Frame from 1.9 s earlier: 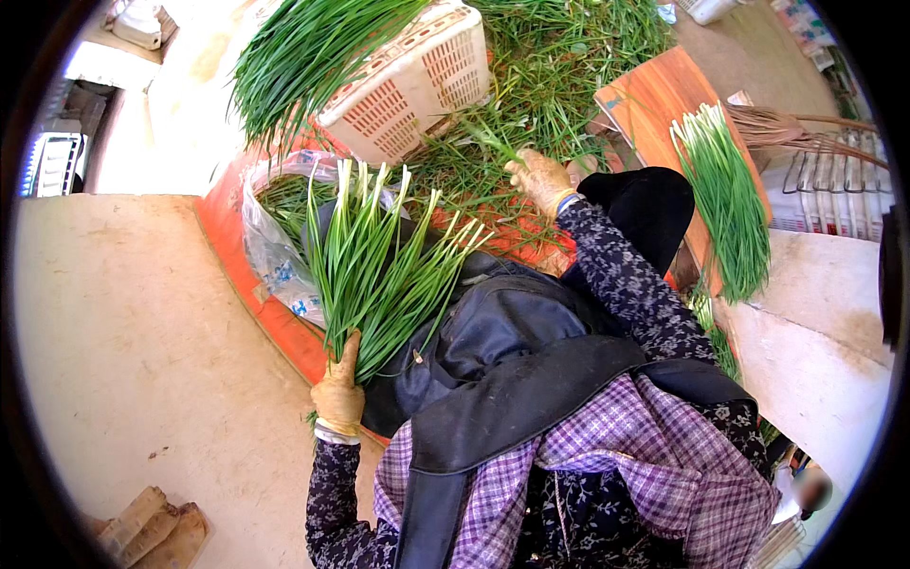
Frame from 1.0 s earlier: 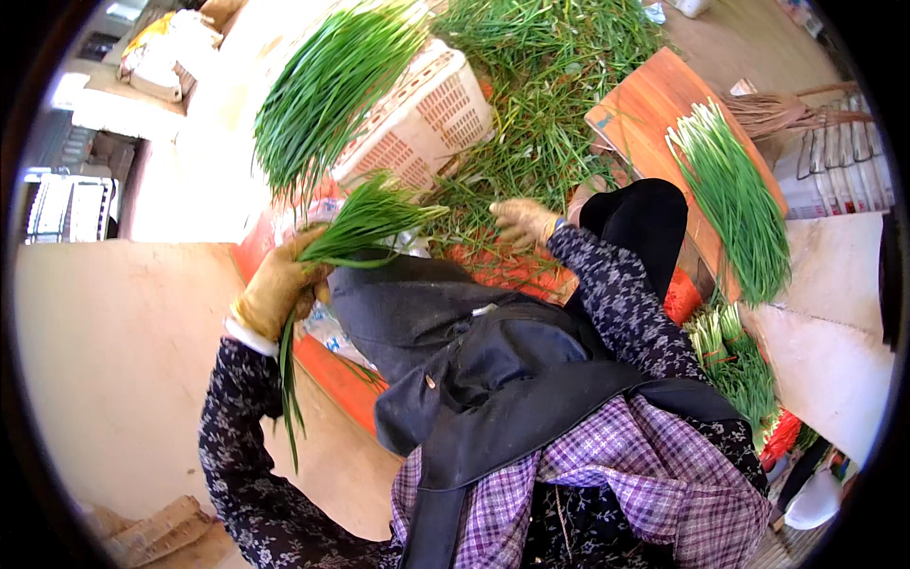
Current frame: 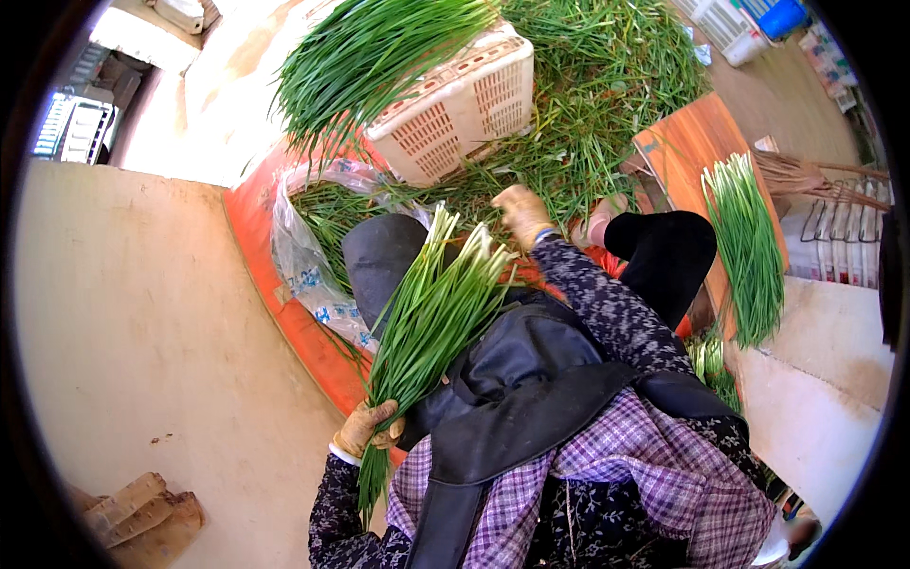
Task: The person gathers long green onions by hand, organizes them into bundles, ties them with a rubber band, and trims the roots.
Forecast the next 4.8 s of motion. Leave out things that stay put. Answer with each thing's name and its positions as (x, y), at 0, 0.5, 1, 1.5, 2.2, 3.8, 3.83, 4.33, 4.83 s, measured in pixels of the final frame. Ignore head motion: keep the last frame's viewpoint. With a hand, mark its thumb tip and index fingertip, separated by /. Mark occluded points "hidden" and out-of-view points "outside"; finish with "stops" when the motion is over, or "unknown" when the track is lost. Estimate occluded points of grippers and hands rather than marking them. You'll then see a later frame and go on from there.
bunch of green onions: (429, 316) (426, 326) (428, 324) (428, 309) (429, 315) (431, 316) (429, 319) (433, 314) (394, 42)
left hand: (391, 404)/(398, 410) (396, 406)/(403, 405) (396, 407)/(405, 405) (393, 389)/(403, 385) (388, 408)/(394, 408) (401, 407)/(407, 412) (400, 408)/(405, 417) (385, 398)/(389, 409) (348, 52)/(330, 72)
right hand: (489, 217)/(484, 206) (439, 245)/(436, 229) (442, 254)/(453, 238) (461, 346)/(462, 353) (526, 223)/(535, 216) (471, 200)/(466, 198) (491, 196)/(485, 198) (554, 232)/(558, 222) (536, 261)/(541, 256)

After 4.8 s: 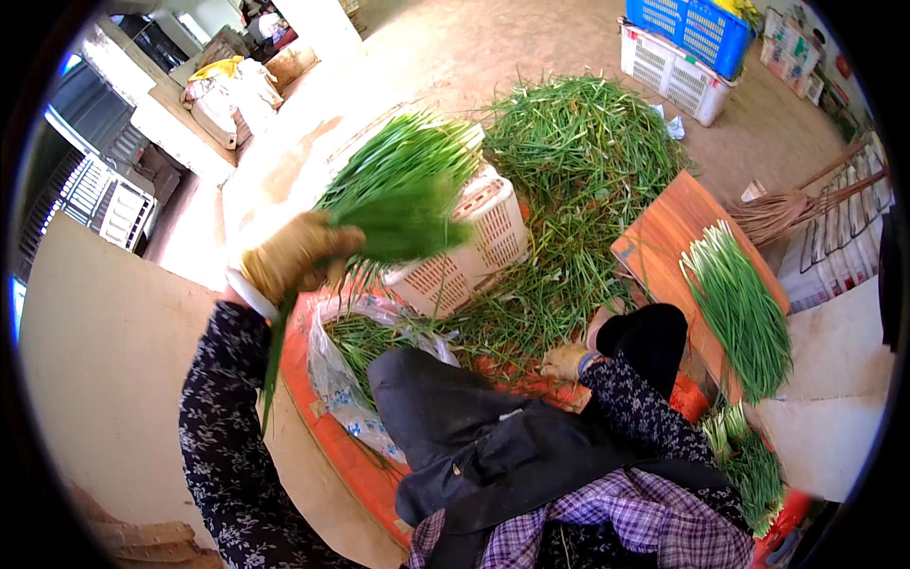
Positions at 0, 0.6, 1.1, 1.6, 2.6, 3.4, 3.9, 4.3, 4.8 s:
bunch of green onions: (391, 225) (404, 136) (404, 155) (429, 155) hidden hidden hidden hidden hidden
clear plastic bag with blue print: (348, 370) (348, 370) (348, 370) (348, 370) (348, 370) (364, 361) (367, 357) (366, 368) (366, 368)
left hand: (361, 233)/(350, 245) (368, 141)/(366, 145) (354, 158)/(339, 149) (404, 174)/(392, 158) (406, 437)/(412, 435) (366, 451)/(362, 455) (415, 416)/(392, 432) (402, 438)/(408, 438) (390, 445)/(398, 445)
right hand: (543, 372)/(549, 367) (524, 390)/(526, 381) (508, 221)/(508, 216) (493, 116)/(497, 114) (602, 248)/(609, 249) (534, 363)/(534, 364) (519, 366)/(520, 365) (484, 351)/(484, 349) (434, 350)/(434, 351)

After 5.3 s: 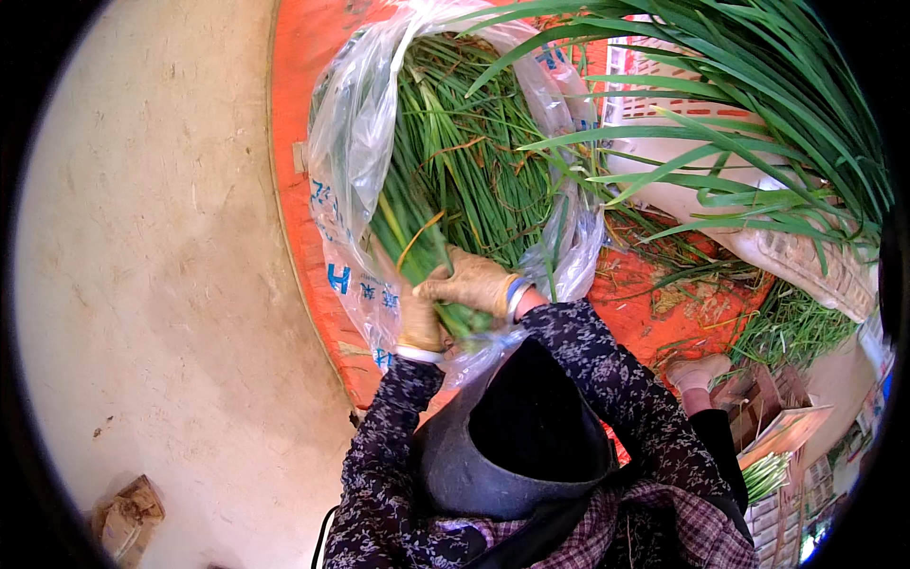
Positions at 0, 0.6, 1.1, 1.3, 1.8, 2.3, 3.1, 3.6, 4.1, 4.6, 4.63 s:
bunch of green onions: (415, 235) (542, 182) (608, 258) (629, 256) (558, 284) (611, 366) (669, 344) (707, 374) (631, 393) (632, 454) (619, 455)
left hand: (435, 271)/(447, 267) (492, 302)/(500, 273) (571, 328)/(591, 292) (537, 215)/(542, 201) (440, 183)/(451, 172) (513, 440)/(572, 364) (672, 344)/(688, 347) (667, 424)/(682, 383) (645, 460)/(656, 448) (539, 537)/(562, 515) (521, 538)/(543, 517)
right hand: (423, 288)/(438, 253) (626, 263)/(588, 257) (664, 393)/(624, 351) (667, 399)/(630, 354) (645, 449)/(633, 418) (639, 527)/(630, 475) (663, 425)/(699, 395) (705, 413)/(715, 388) (652, 411)/(661, 403) (620, 505)/(617, 466) (636, 478)/(622, 432)

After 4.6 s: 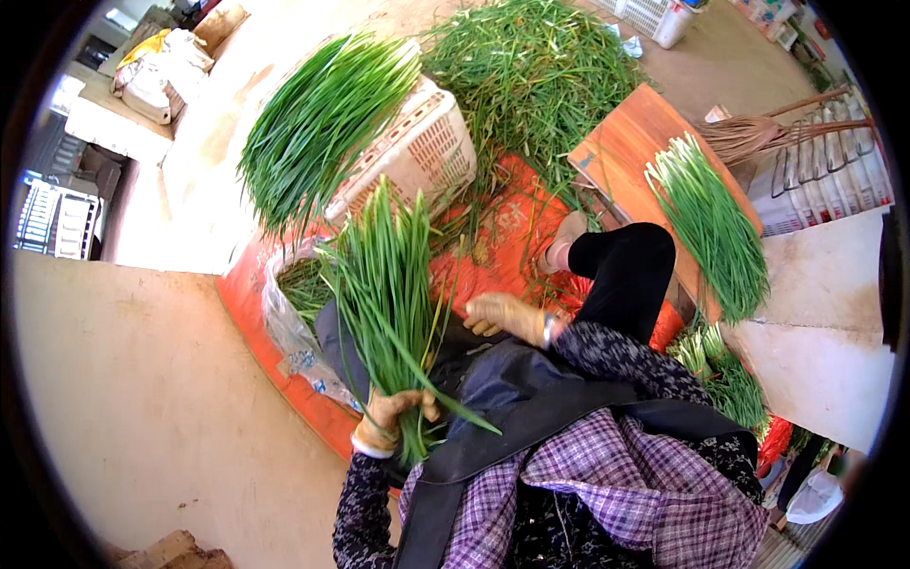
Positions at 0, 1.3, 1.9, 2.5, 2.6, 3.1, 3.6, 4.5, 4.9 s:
bunch of green onions: (387, 302) (409, 365) (427, 370) (429, 360) (422, 361) (424, 356) (388, 339) (388, 351) (383, 364)
left hand: (415, 397)/(428, 380) (416, 467)/(417, 466) (419, 462)/(420, 453) (418, 460)/(415, 447) (421, 458)/(417, 441) (417, 452)/(415, 445) (368, 440)/(377, 441) (374, 441)/(380, 447) (372, 445)/(380, 455)
right hand: (470, 310)/(460, 312) (482, 230)/(478, 240) (409, 256)/(410, 253) (457, 288)/(464, 273) (459, 290)/(461, 280) (485, 191)/(483, 205) (483, 223)/(472, 226) (409, 307)/(421, 296) (413, 322)/(413, 324)

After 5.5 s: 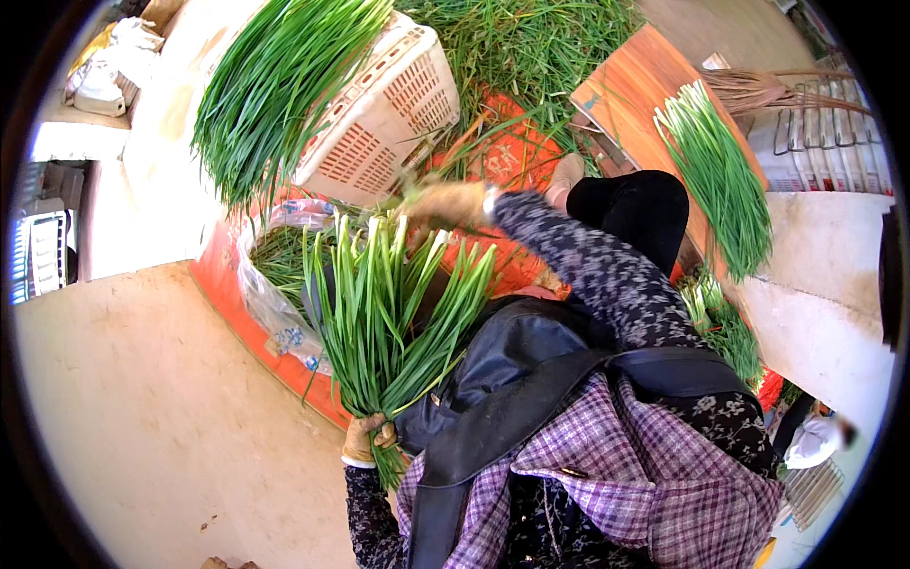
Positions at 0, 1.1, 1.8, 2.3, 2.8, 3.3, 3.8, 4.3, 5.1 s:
bunch of green onions: (387, 316) (324, 256) (373, 293) (368, 299) (379, 313) (393, 315) (396, 306) (397, 311) (384, 318)
left hand: (377, 415)/(383, 426) (271, 323)/(269, 294) (365, 405)/(349, 363) (371, 414)/(358, 369) (366, 402)/(372, 364) (365, 399)/(374, 363) (371, 406)/(374, 370) (389, 429)/(377, 388) (391, 429)/(374, 396)
right hand: (419, 216)/(405, 220) (498, 161)/(485, 166) (505, 168)/(487, 174) (459, 266)/(445, 259) (408, 220)/(392, 204) (374, 312)/(367, 309) (354, 177)/(357, 174) (384, 203)/(383, 197) (407, 177)/(407, 181)

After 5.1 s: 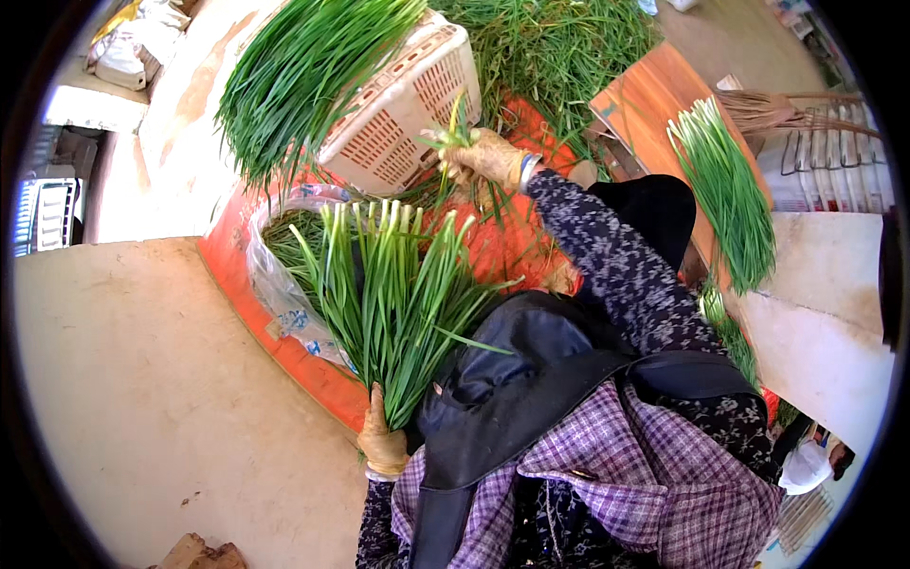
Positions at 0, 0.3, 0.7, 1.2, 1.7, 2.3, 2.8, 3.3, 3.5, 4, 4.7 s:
bunch of green onions: (391, 306) (384, 302) (385, 302) (379, 307) (380, 304) (385, 311) (395, 312) (366, 313) (366, 310) (367, 307) (371, 303)
left hand: (387, 420)/(374, 384) (382, 418)/(371, 379) (388, 408)/(369, 380) (383, 411)/(367, 381) (391, 412)/(372, 379) (396, 413)/(370, 389) (390, 407)/(373, 383) (353, 402)/(341, 384) (359, 401)/(346, 381) (363, 402)/(348, 382) (367, 400)/(351, 378)
right hand: (428, 164)/(427, 170) (431, 243)/(426, 225) (497, 161)/(493, 162) (492, 213)/(483, 204) (463, 257)/(456, 254) (389, 238)/(385, 239) (442, 185)/(429, 179) (475, 166)/(471, 173) (464, 214)/(459, 218) (463, 190)/(449, 175) (465, 221)/(447, 216)

